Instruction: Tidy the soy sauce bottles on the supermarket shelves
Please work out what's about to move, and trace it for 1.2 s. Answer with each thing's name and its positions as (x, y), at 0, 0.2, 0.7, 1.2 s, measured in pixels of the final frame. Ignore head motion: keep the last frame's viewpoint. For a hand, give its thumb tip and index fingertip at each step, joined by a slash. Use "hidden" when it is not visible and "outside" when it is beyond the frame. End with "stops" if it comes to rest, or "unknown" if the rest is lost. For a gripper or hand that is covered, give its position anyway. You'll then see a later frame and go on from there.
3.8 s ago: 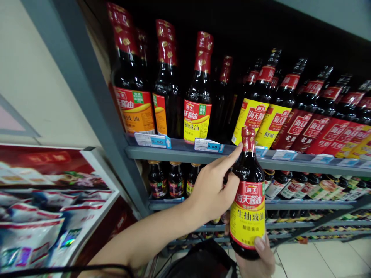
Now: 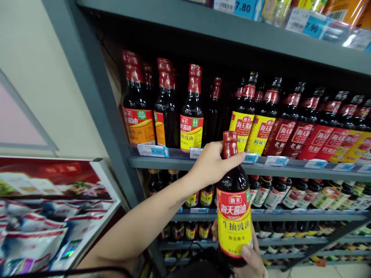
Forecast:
soy sauce bottle with red and yellow label: (234, 204) (232, 197) (236, 189) (235, 184)
left hand: (247, 155)/(240, 161) (248, 147)/(245, 151) (247, 137)/(246, 150) (246, 132)/(244, 146)
right hand: (245, 248)/(235, 207) (228, 238)/(238, 197) (228, 215)/(246, 188) (226, 211)/(245, 184)

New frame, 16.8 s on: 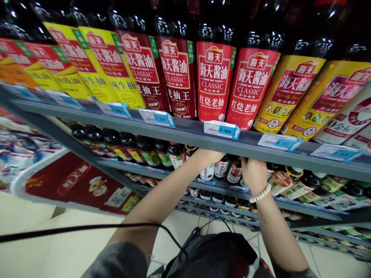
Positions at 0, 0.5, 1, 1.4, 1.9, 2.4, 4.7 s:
left hand: (229, 141)/(227, 145) (232, 142)/(230, 143) (230, 142)/(231, 140) (236, 163)/(236, 159) (282, 196)/(289, 181) (276, 194)/(270, 182) (257, 178)/(254, 163)

